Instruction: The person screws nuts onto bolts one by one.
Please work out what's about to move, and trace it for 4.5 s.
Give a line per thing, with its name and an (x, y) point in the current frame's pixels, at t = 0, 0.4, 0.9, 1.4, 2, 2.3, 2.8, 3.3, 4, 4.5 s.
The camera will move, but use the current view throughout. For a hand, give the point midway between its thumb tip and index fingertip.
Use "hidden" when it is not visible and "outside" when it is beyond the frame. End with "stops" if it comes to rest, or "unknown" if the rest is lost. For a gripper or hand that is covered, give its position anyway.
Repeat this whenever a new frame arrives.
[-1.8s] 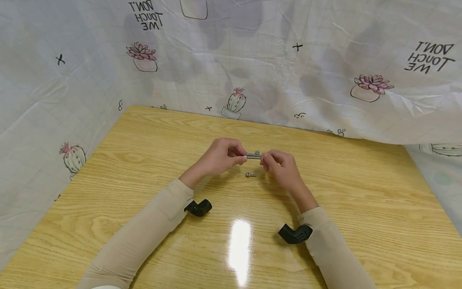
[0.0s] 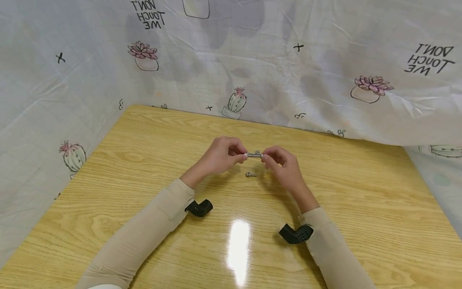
long silver bolt: (253, 156) (257, 158) (255, 154) (258, 157) (254, 155) (257, 158) (255, 155) (257, 154) (258, 151) (262, 151)
left hand: (245, 158) (248, 160) (246, 155) (249, 158) (246, 156) (249, 159) (246, 156) (249, 156) (249, 152) (253, 153)

